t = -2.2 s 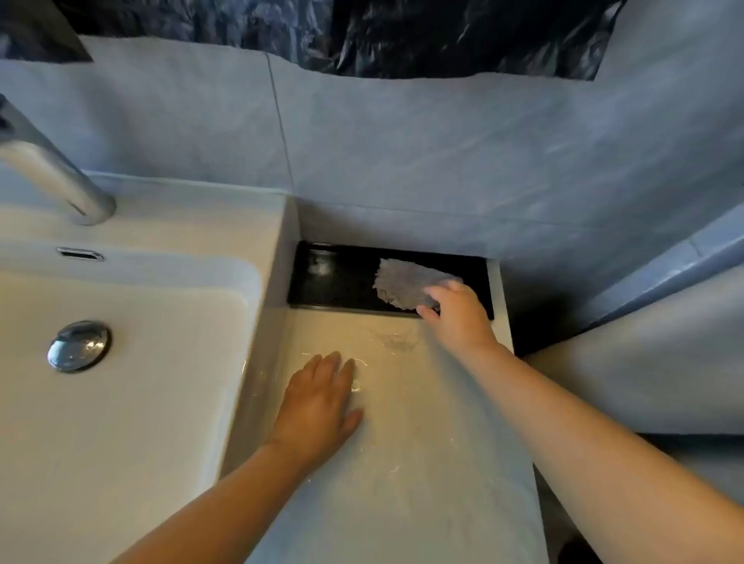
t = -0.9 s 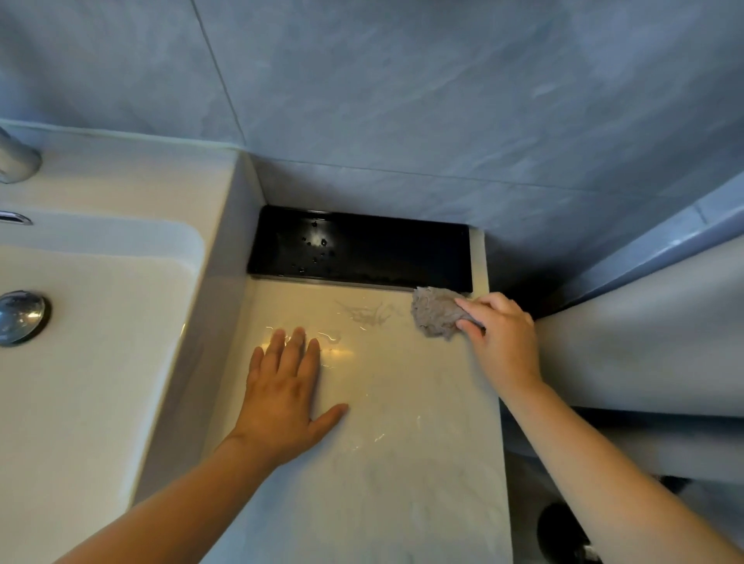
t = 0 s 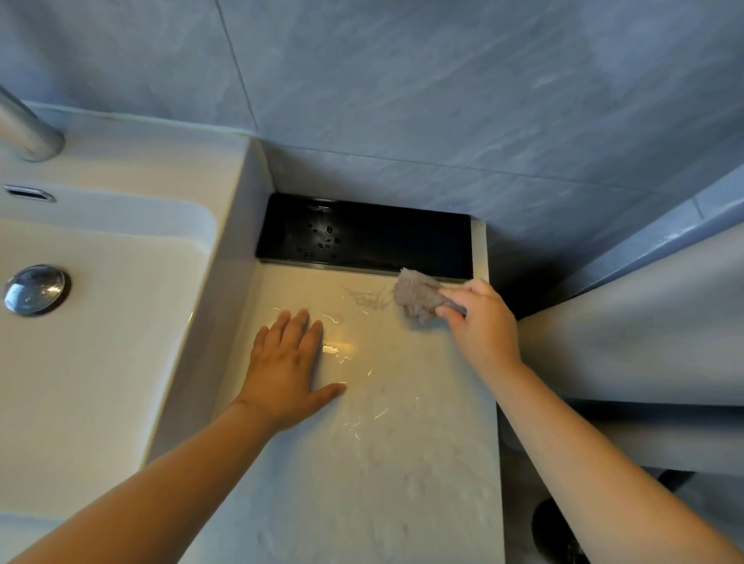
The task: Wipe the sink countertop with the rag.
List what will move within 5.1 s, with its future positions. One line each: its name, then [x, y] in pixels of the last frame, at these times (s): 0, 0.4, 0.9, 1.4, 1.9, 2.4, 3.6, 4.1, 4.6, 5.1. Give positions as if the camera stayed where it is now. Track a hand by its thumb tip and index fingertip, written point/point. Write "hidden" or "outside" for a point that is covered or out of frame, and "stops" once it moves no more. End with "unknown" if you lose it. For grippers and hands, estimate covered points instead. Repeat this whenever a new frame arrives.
gray rag: [422, 295] [394, 318] [381, 314] [356, 305] [338, 379] [327, 285] [269, 312] [271, 325] [256, 299] [232, 414]
left hand: [347, 381]/[318, 316] [315, 385]/[285, 350] [302, 410]/[261, 360] [299, 408]/[259, 354] [275, 474]/[227, 410] [280, 480]/[232, 414] [250, 530]/[227, 478] [216, 553]/[205, 500] [206, 561]/[187, 500] outside/[185, 501]
right hand: [439, 305]/[440, 286] [411, 331]/[414, 311] [399, 324]/[398, 302] [376, 311]/[375, 293] [363, 384]/[356, 364] [348, 290]/[347, 271] [293, 316]/[291, 300] [298, 331]/[297, 314] [271, 308]/[269, 292] [258, 419]/[245, 406]

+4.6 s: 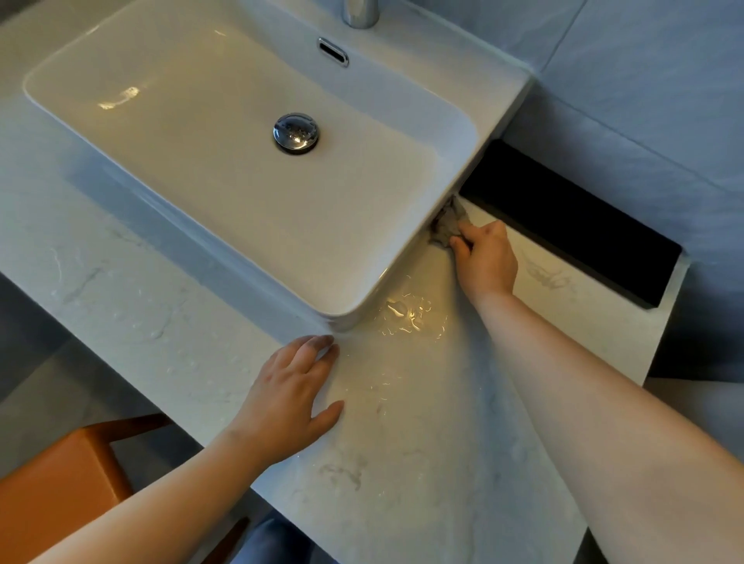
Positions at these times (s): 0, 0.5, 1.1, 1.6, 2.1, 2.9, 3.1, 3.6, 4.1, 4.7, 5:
gray rag: [449, 224] [399, 305] [437, 270] [457, 326] [481, 318] [551, 336] [531, 348] [512, 413] [565, 399] [573, 467] [570, 436]
left hand: [344, 400]/[334, 351] [344, 403]/[333, 350] [342, 408]/[333, 351] [344, 419]/[337, 344] [352, 428]/[335, 345] [410, 487]/[396, 395] [411, 507]/[393, 401] [413, 521]/[391, 402] [415, 528]/[392, 403] [421, 525]/[394, 400] [414, 516]/[394, 400]
right hand: [456, 239]/[457, 225] [414, 321]/[405, 306] [451, 283]/[452, 266] [476, 348]/[479, 325] [496, 338]/[498, 317] [571, 354]/[571, 333] [546, 369]/[547, 349] [534, 432]/[529, 405] [580, 426]/[578, 400] [594, 470]/[581, 449] [582, 465]/[589, 440]

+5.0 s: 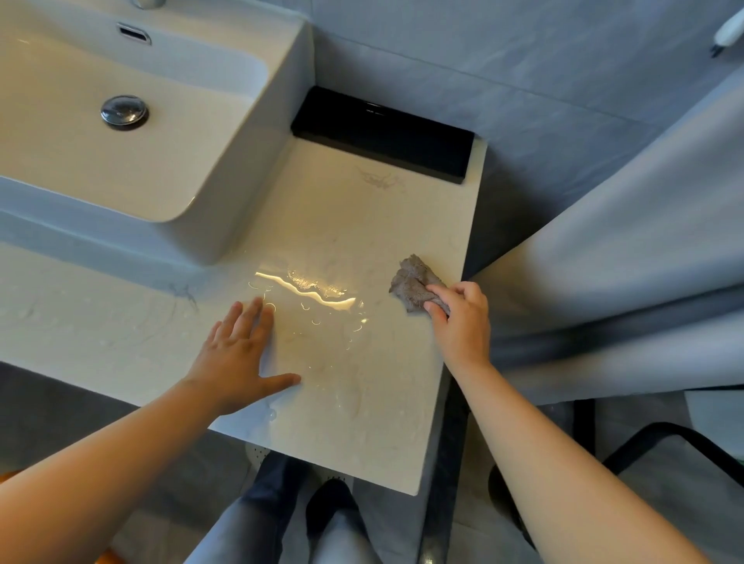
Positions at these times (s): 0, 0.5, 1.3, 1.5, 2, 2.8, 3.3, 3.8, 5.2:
gray rag: [417, 285] [391, 346] [382, 258] [352, 296] [355, 280] [299, 309] [301, 242] [255, 310] [252, 303]
left hand: [298, 376]/[265, 299] [302, 387]/[273, 321] [258, 386]/[227, 321] [257, 387]/[229, 322] [254, 391]/[230, 319] [224, 374]/[215, 320] [188, 379]/[157, 318] [194, 377]/[158, 317] [194, 375]/[158, 315]
right hand: [430, 302]/[433, 284] [408, 364]/[406, 346] [392, 276]/[393, 263] [368, 316]/[363, 300] [370, 282]/[364, 269] [312, 326]/[313, 322] [317, 249]/[313, 246] [271, 324]/[269, 319] [258, 293]/[255, 277]

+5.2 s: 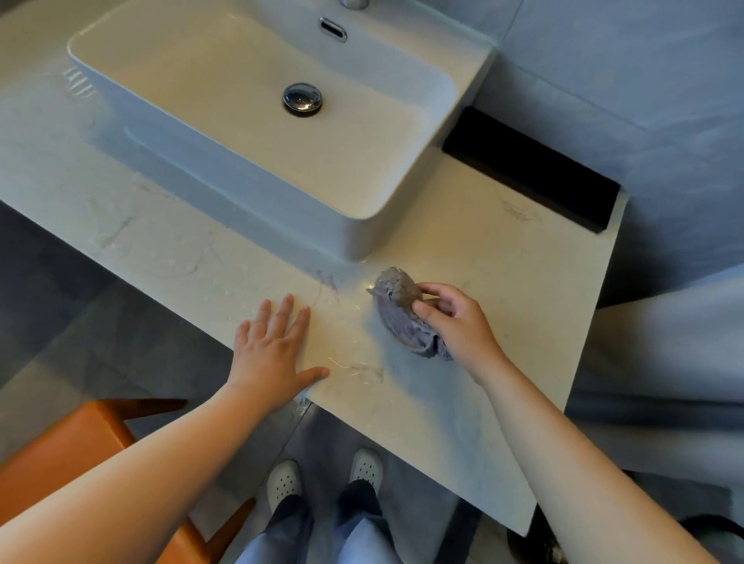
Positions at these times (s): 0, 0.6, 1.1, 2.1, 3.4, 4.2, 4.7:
gray rag: [406, 312] [440, 298] [471, 298] [436, 333] [473, 478] [504, 329] [465, 365]
left hand: [330, 364]/[305, 299] [367, 371]/[352, 313] [373, 378]/[354, 321] [370, 390]/[353, 326] [390, 444]/[385, 372] stops
right hand: [414, 304]/[413, 287] [450, 334]/[467, 305] [502, 296]/[515, 278] [446, 356]/[447, 338] [485, 507]/[491, 481] [515, 352]/[510, 348] [477, 391]/[481, 369]

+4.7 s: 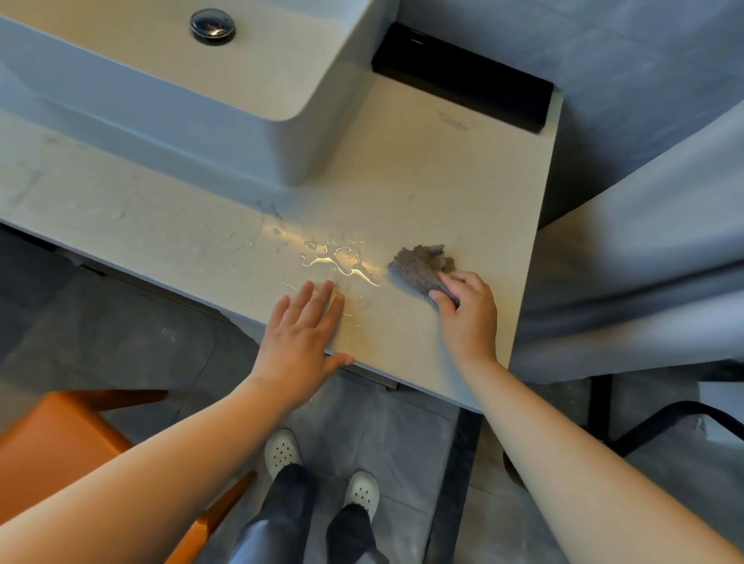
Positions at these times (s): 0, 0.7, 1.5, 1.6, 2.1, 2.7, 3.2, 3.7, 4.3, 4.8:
gray rag: [421, 270] [379, 328] [381, 250] [362, 280] [324, 321] [359, 203] [296, 301] [319, 208] [276, 247] [231, 281]
left hand: [356, 349]/[340, 286] [301, 329]/[267, 264] [292, 317]/[266, 249] [292, 317]/[266, 250] [271, 315]/[261, 248] [263, 314]/[261, 253] [227, 299]/[209, 238] [218, 294]/[190, 235] [219, 298]/[191, 237] [180, 278]/[154, 219]
right hand: [435, 292]/[437, 271] [397, 349]/[396, 328] [390, 275]/[394, 258] [375, 303]/[378, 284] [346, 341]/[340, 318] [367, 227]/[370, 216] [313, 321]/[310, 300] [334, 229]/[335, 215] [294, 269]/[293, 247] [259, 293]/[236, 277]

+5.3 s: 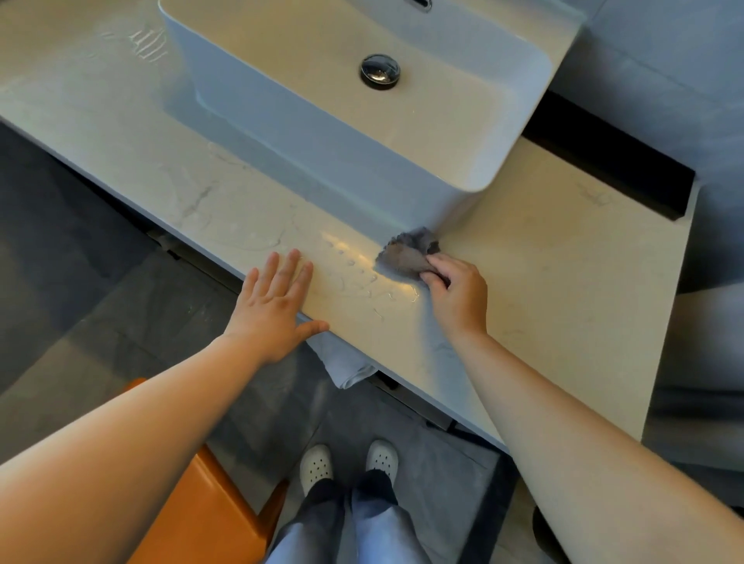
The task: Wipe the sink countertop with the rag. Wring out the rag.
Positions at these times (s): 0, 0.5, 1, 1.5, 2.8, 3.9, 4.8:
gray rag: [408, 256] [376, 354] [398, 227] [461, 56] [458, 31] [462, 40] [454, 36]
left hand: [328, 317]/[305, 255] [326, 308]/[307, 256] [385, 259]/[381, 182] [455, 68]/[444, 74] [445, 25]/[458, 17] [455, 45]/[440, 44] [460, 25]/[447, 52]
right hand: [426, 278]/[426, 260] [399, 370]/[392, 347] [443, 238]/[421, 216] [487, 57]/[480, 20] outside/[479, 45] [485, 13]/[483, 52] outside/[493, 38]

